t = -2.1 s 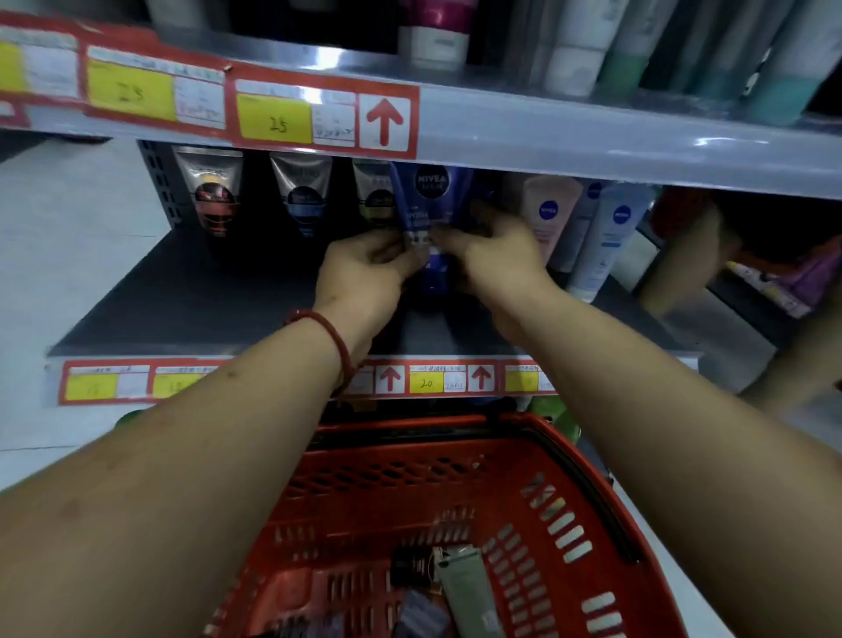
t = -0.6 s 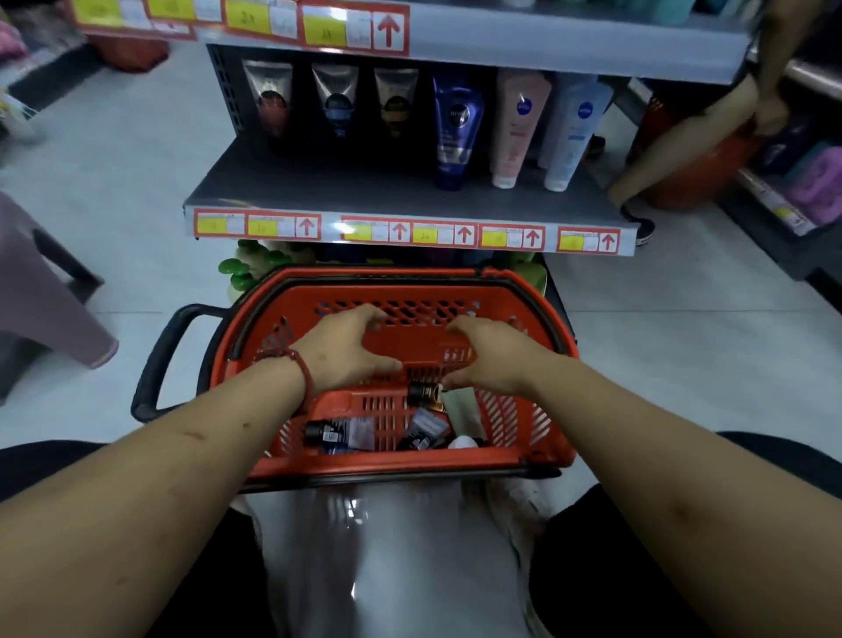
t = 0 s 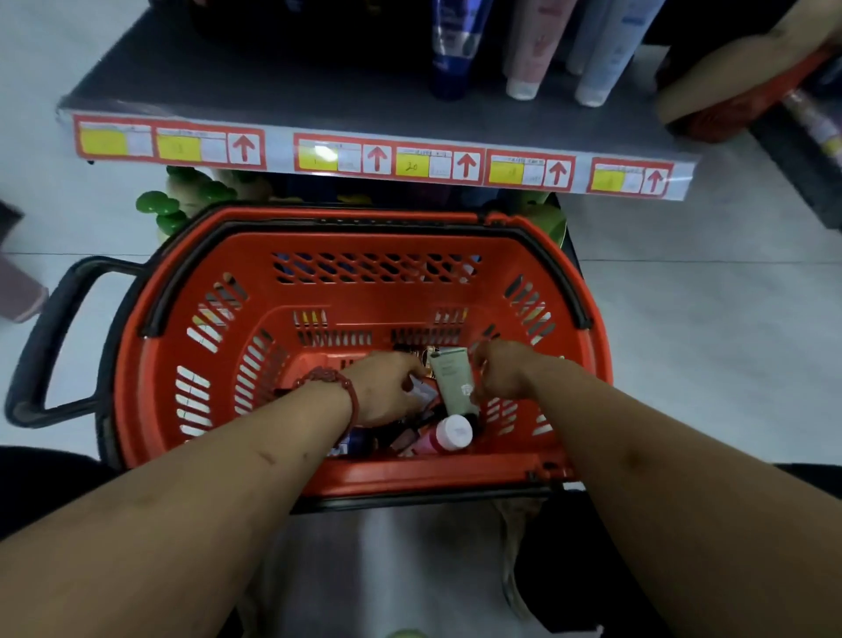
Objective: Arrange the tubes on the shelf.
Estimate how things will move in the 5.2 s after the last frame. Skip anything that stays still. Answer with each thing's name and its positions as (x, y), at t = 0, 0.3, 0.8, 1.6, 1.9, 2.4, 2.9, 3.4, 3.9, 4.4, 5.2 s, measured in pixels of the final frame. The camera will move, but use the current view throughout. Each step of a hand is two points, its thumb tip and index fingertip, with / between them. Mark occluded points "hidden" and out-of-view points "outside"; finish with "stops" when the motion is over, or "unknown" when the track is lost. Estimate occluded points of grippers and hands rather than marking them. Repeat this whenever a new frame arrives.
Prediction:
pale green tube with dark cap: (454, 381) (454, 381) (446, 368) (450, 367) (443, 349) (418, 262) (308, 16) outside outside outside outside
silver, orange and black cleanser tube: (418, 355) (418, 355) (418, 355) (417, 371) (383, 366) (246, 187) outside outside outside outside hidden
left hand: (424, 401)/(423, 374) (381, 426)/(383, 413) (417, 396)/(419, 403) (407, 393)/(393, 365) (373, 391)/(367, 364) (265, 293)/(254, 237) outside outside outside outside unknown
right hand: (469, 398)/(476, 363) (464, 406)/(473, 384) (437, 388)/(458, 378) (423, 392)/(464, 371) (435, 380)/(435, 359) (385, 286)/(427, 235) (215, 34)/outside outside outside outside unknown

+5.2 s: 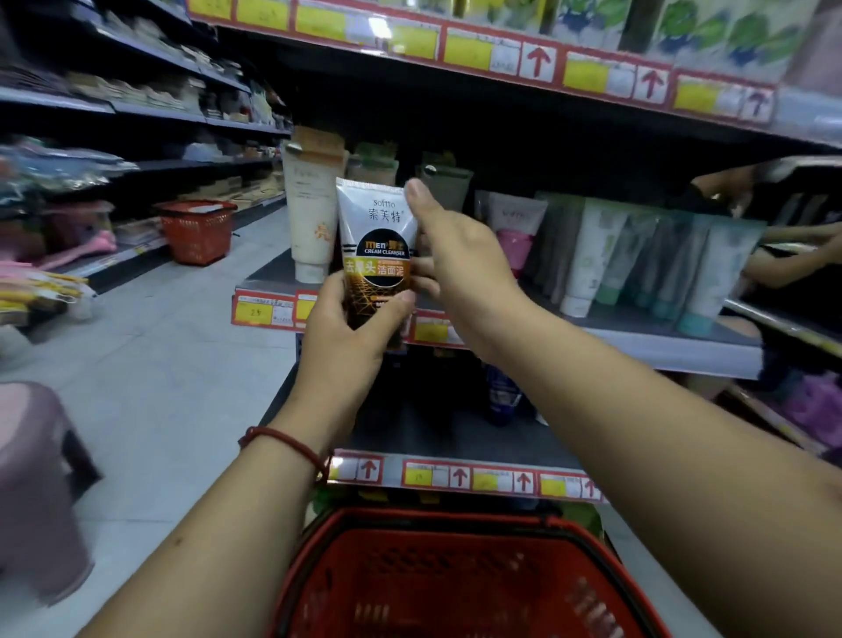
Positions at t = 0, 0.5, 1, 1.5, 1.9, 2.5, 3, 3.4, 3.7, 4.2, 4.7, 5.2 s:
silver, orange and black cleanser tube: (378, 257) (433, 425) (395, 412) (444, 352) (451, 354) stops
silver, blue and black Softto tube: outside outside outside outside outside outside outside outside outside outside outside (385, 621)
silver, blue and black Softto tube: outside outside outside outside outside outside outside outside outside outside outside (493, 632)
left hand: (410, 291)/(391, 269) (421, 437)/(425, 434) (385, 427)/(384, 408) (427, 369)/(422, 368) (428, 381)/(432, 383) (463, 496)/(443, 432) outside/(441, 573) outside outside outside outside (414, 628)/outside
right hand: (399, 195)/(392, 235) (451, 406)/(455, 399) (396, 423)/(403, 402) (458, 361)/(460, 352) (460, 380)/(461, 380) (494, 486)/(497, 420) outside/(508, 544) outside outside outside outside (494, 597)/(501, 599)

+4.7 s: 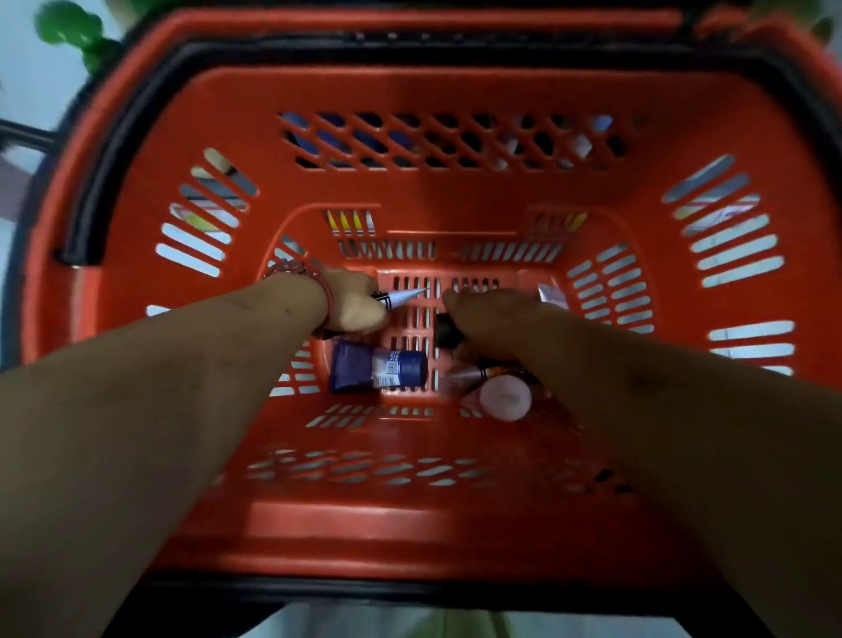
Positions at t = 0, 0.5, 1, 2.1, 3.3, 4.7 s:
silver, blue and black Softto tube: (382, 303) (251, 233) hidden hidden hidden outside
silver, blue and black Softto tube: (451, 332) (510, 244) hidden hidden hidden outside
left hand: (379, 322)/(370, 319) (318, 240)/(295, 277) unknown
right hand: (455, 335)/(451, 311) (521, 180)/(539, 189) unknown

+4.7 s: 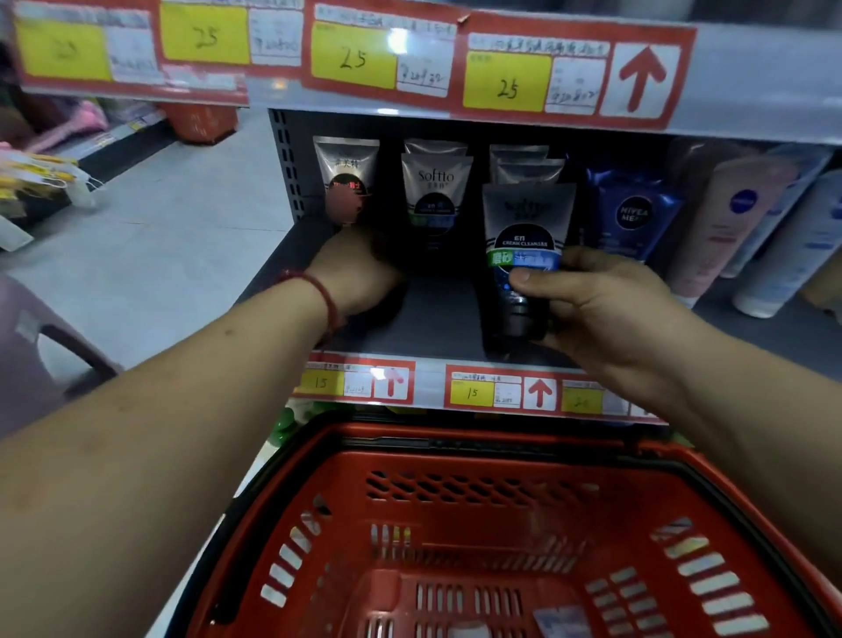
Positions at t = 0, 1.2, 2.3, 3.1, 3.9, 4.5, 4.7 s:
silver, blue and black Softto tube: (433, 210) (438, 167) (438, 167) hidden hidden hidden hidden
silver, blue and black Softto tube: (522, 260) (438, 236) (451, 234) stops
pink and white Softto tube: outside outside outside outside outside (471, 558) (522, 541)
left hand: (402, 270)/(396, 262) (388, 313)/(388, 302) outside/(435, 594) outside outside (465, 616)/(447, 611) outside
right hand: (509, 282)/(514, 258) (444, 293)/(470, 257) outside/(619, 597) outside outside (511, 586)/(510, 576) (570, 559)/(560, 535)

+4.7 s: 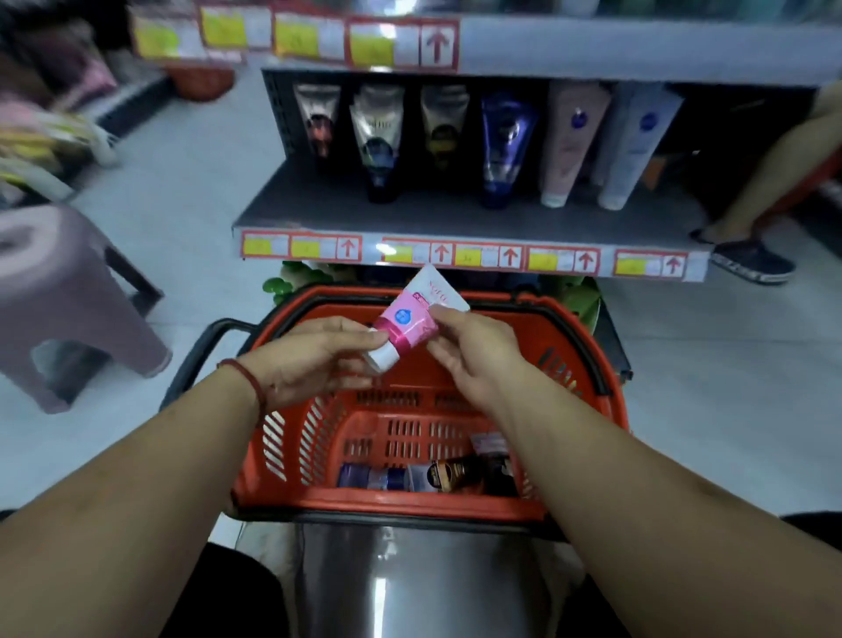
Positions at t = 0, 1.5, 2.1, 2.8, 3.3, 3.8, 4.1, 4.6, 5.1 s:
pink and white Softto tube: (412, 317) (472, 220) (432, 388) (439, 392) (472, 254) (454, 224) (471, 226) (538, 216) (572, 209)
dark blue Nivea Men tube: (372, 478) (372, 478) (372, 478) (377, 436) (361, 271) (380, 214) (382, 200) (446, 165) (523, 167)
left hand: (394, 345)/(388, 348) (412, 294)/(414, 280) (384, 461)/(386, 448) (389, 448)/(383, 426) (358, 283)/(349, 286) (378, 240)/(391, 228) (387, 232)/(393, 229) (443, 192)/(429, 182) (508, 194)/(494, 175)
right hand: (429, 315)/(431, 311) (436, 242)/(459, 214) (416, 409)/(417, 386) (429, 414)/(426, 394) (438, 274)/(446, 249) (417, 237)/(422, 218) (435, 238)/(445, 223) (498, 218)/(511, 210) (534, 208)/(544, 204)

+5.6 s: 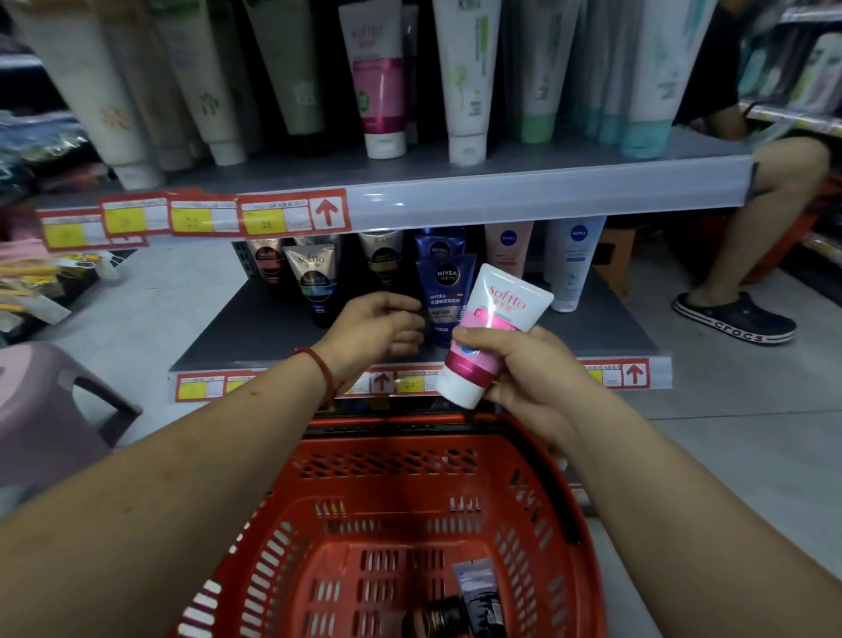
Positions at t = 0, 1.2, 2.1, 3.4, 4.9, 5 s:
pink and white Softto tube: (488, 335) (369, 77) (343, 81) stops
silver, orange and black cleanser tube: (432, 621) (432, 621) (432, 621) (450, 622) (290, 432) (290, 433)
silver and black cleanser tube: (482, 600) (482, 600) (482, 600) (476, 597) (428, 410) (429, 409)
left hand: (418, 327)/(417, 313) (356, 124)/(346, 97) (301, 367)/(282, 272) outside/(449, 607) (287, 401)/(286, 412) (283, 404)/(282, 409)
right hand: (450, 343)/(462, 323) (382, 122)/(383, 88) (331, 376)/(347, 277) (462, 590)/(466, 583) (416, 385)/(422, 390) (415, 381)/(422, 384)

